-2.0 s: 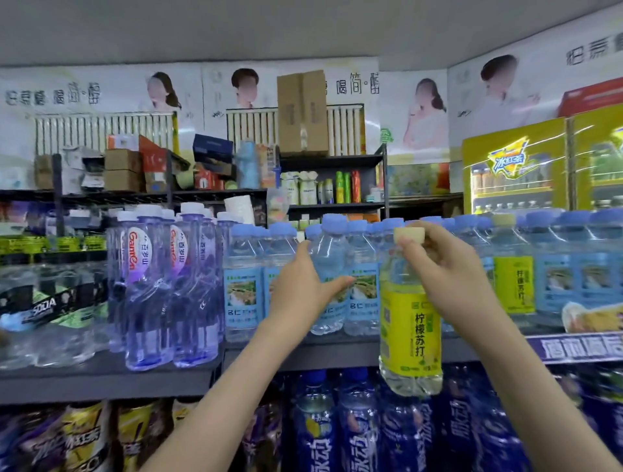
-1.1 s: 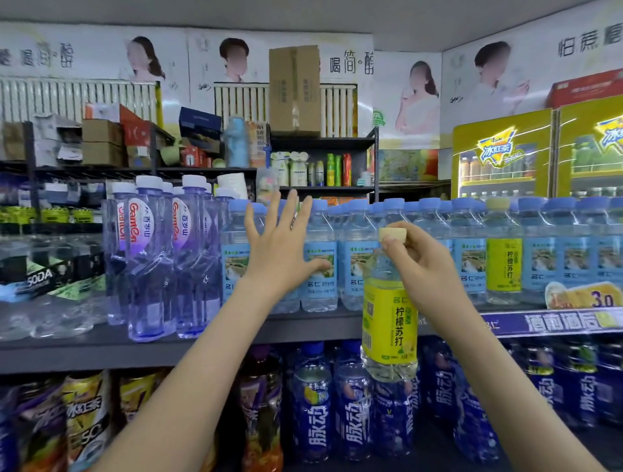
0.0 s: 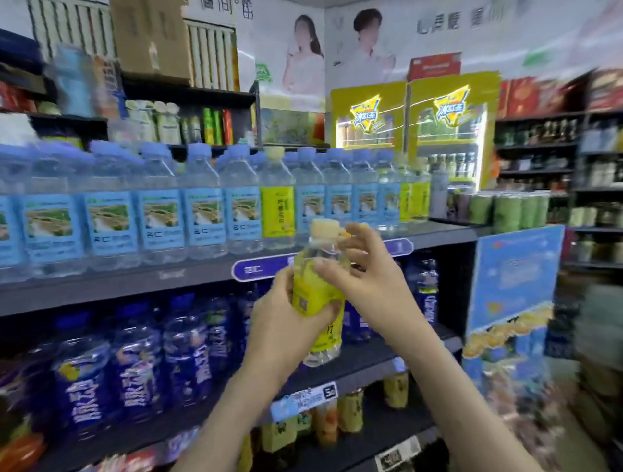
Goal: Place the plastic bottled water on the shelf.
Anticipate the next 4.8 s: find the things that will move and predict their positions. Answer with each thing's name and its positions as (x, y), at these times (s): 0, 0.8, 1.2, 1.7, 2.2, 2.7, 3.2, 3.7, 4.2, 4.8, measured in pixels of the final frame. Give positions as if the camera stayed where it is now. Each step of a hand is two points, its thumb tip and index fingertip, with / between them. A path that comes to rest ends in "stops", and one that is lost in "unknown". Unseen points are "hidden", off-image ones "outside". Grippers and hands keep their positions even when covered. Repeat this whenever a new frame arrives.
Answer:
yellow-label lemon soda water bottle: (319, 294) (441, 194) (430, 190) (429, 192) (429, 192) (429, 192) (429, 192) (435, 193) (449, 192) (442, 193)
yellow-label lemon soda water bottle: (277, 200) (277, 200) (277, 200) (276, 203) (316, 194) (447, 183) (431, 194) (442, 191) (440, 190) (428, 192)
left hand: (344, 301)/(317, 275) (419, 207)/(408, 190) (390, 206)/(381, 194) (289, 180)/(260, 158) (335, 199)/(310, 166) (402, 204)/(398, 182) (431, 198)/(416, 174) (455, 212)/(438, 158) (444, 212)/(447, 157) (417, 213)/(414, 170)
right hand: (313, 259)/(333, 229) (445, 180)/(451, 182) (420, 195)/(445, 175) (326, 189)/(327, 164) (301, 210)/(309, 170) (440, 180)/(454, 152) (428, 184)/(434, 161) (437, 186)/(442, 174) (449, 189)/(444, 193) (438, 200)/(439, 190)

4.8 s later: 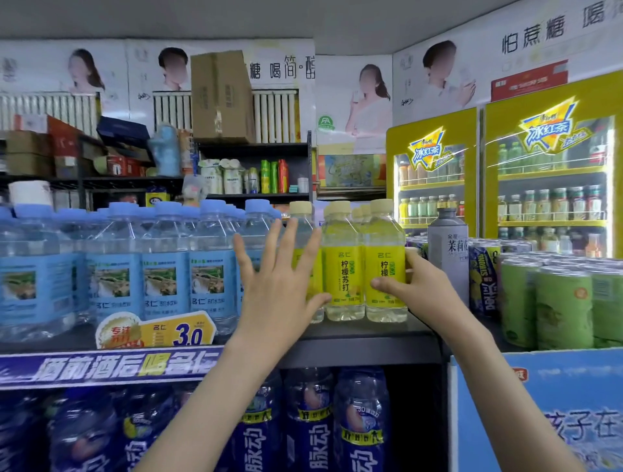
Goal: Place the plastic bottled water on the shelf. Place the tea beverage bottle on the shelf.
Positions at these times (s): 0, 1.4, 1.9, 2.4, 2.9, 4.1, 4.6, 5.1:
left hand: (327, 297)/(310, 228) outside outside outside outside outside outside outside
right hand: (370, 277)/(379, 258) outside outside outside outside unknown

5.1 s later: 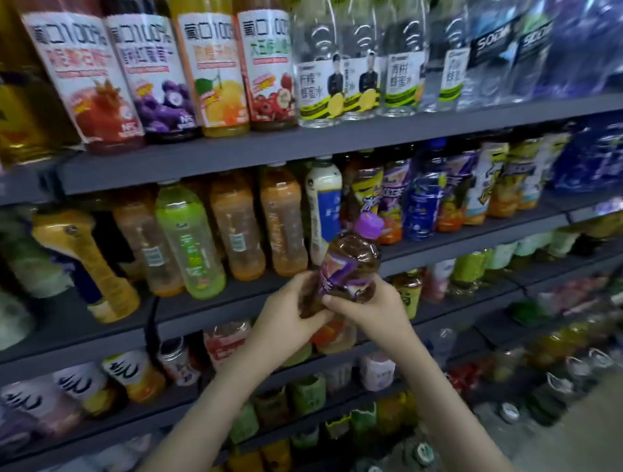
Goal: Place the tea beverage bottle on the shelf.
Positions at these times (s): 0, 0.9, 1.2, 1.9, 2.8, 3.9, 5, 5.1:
purple-cap iced tea bottle: (345, 275) (460, 207) (458, 203) (367, 207) (359, 206) stops
yellow-cap iced tea bottle: (363, 193) (365, 196) (359, 236) (343, 219) (471, 227) (577, 178) (545, 179) (547, 179)
purple-cap iced tea bottle: (456, 187) (456, 187) (456, 187) (456, 187) (456, 187) (456, 187) (455, 172) (454, 172)
left hand: (335, 309)/(328, 273) (378, 209)/(347, 204) (381, 244)/(359, 241) (359, 239)/(341, 219) (474, 246)/(451, 212) (499, 188)/(471, 177) (472, 174)/(442, 163) (469, 174)/(444, 162)
right hand: (324, 300)/(336, 282) (435, 226)/(447, 211) (433, 222)/(444, 210) (356, 216)/(372, 199) (461, 237)/(461, 224) (565, 188)/(566, 183) (536, 189)/(537, 183) (538, 189)/(537, 183)

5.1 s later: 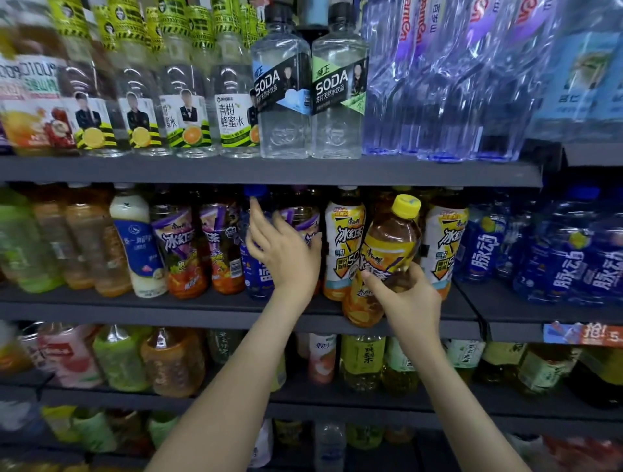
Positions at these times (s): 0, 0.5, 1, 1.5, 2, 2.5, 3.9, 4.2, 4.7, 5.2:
yellow-cap iced tea bottle: (383, 261) (383, 259) (345, 259) (303, 245) stops
purple-cap iced tea bottle: (301, 230) (286, 262) (266, 268) (222, 260) (213, 275) (185, 279) (402, 294) (463, 295) (425, 295) (268, 265)
blue sports drink bottle: (255, 246) (255, 246) (255, 246) (255, 246) (255, 246) (254, 244) (488, 263) (518, 258) (517, 240) (478, 242)
left hand: (318, 235)/(276, 215) (315, 274)/(263, 243) (288, 282)/(253, 242) (233, 263)/(216, 236) (225, 273)/(215, 248) (200, 273)/(190, 249) (410, 301)/(404, 268) (469, 295)/(456, 270) (430, 290)/(416, 266) (283, 272)/(274, 241)
right hand: (365, 271)/(380, 264) (364, 269)/(378, 264) (329, 272)/(343, 264) (288, 250)/(317, 241) (284, 246)/(317, 238) (252, 258)/(289, 235) (447, 286)/(495, 281) (483, 276)/(523, 272) (476, 263)/(524, 255) (257, 292)/(277, 263)

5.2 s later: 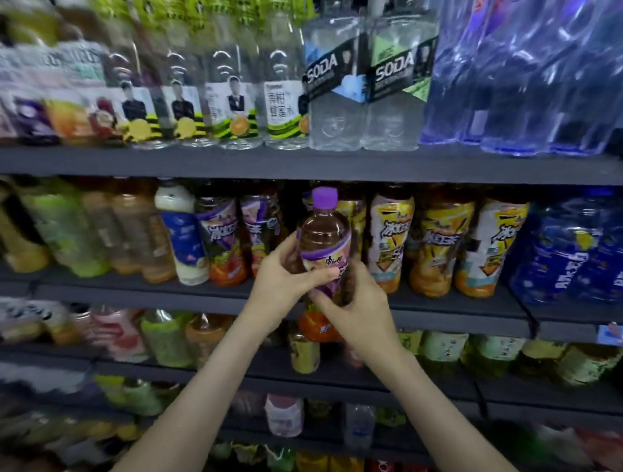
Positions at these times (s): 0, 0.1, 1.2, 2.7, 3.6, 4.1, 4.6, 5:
purple-cap iced tea bottle: (323, 265) (304, 264) (307, 234) (304, 240) stops
white milk tea bottle with blue label: (182, 234) (182, 234) (182, 234) (174, 234) outside outside outside outside
left hand: (339, 272)/(326, 238) (318, 270)/(304, 236) (211, 261)/(202, 247) (134, 257)/(127, 234) outside outside outside outside
right hand: (310, 290)/(328, 260) (292, 285)/(308, 259) (288, 270)/(320, 240) (159, 252)/(189, 235) outside/(3, 274) outside outside outside

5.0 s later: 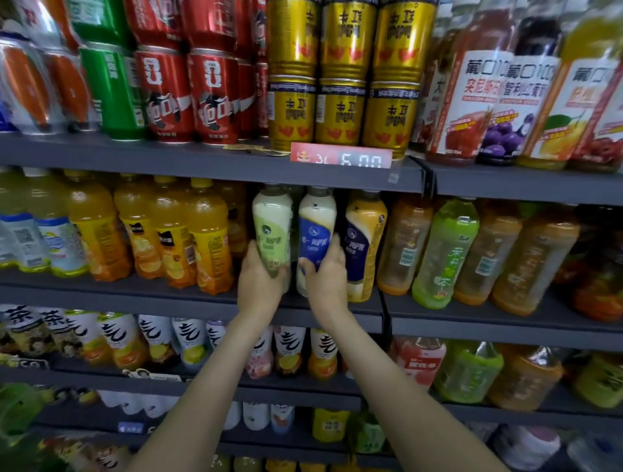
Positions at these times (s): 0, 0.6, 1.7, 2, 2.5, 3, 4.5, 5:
green tea bottle: (445, 253) (447, 251) (558, 274) (612, 277) (567, 254) stops
orange-label tea bottle: (535, 260) (535, 260) (538, 253) (539, 251) (543, 259) (489, 258) (450, 250) (450, 250)
left hand: (288, 264)/(259, 240) (429, 271)/(401, 239) (502, 282)/(491, 263) (562, 278)/(519, 246) (568, 282)/(520, 254) (520, 290)/(478, 255) (615, 305)/(605, 284) outside
right hand: (303, 255)/(337, 230) (448, 274)/(483, 260) (529, 302)/(563, 280) (585, 300)/(616, 281) (553, 279)/(581, 258) (535, 281)/(556, 256) (619, 308)/outside outside

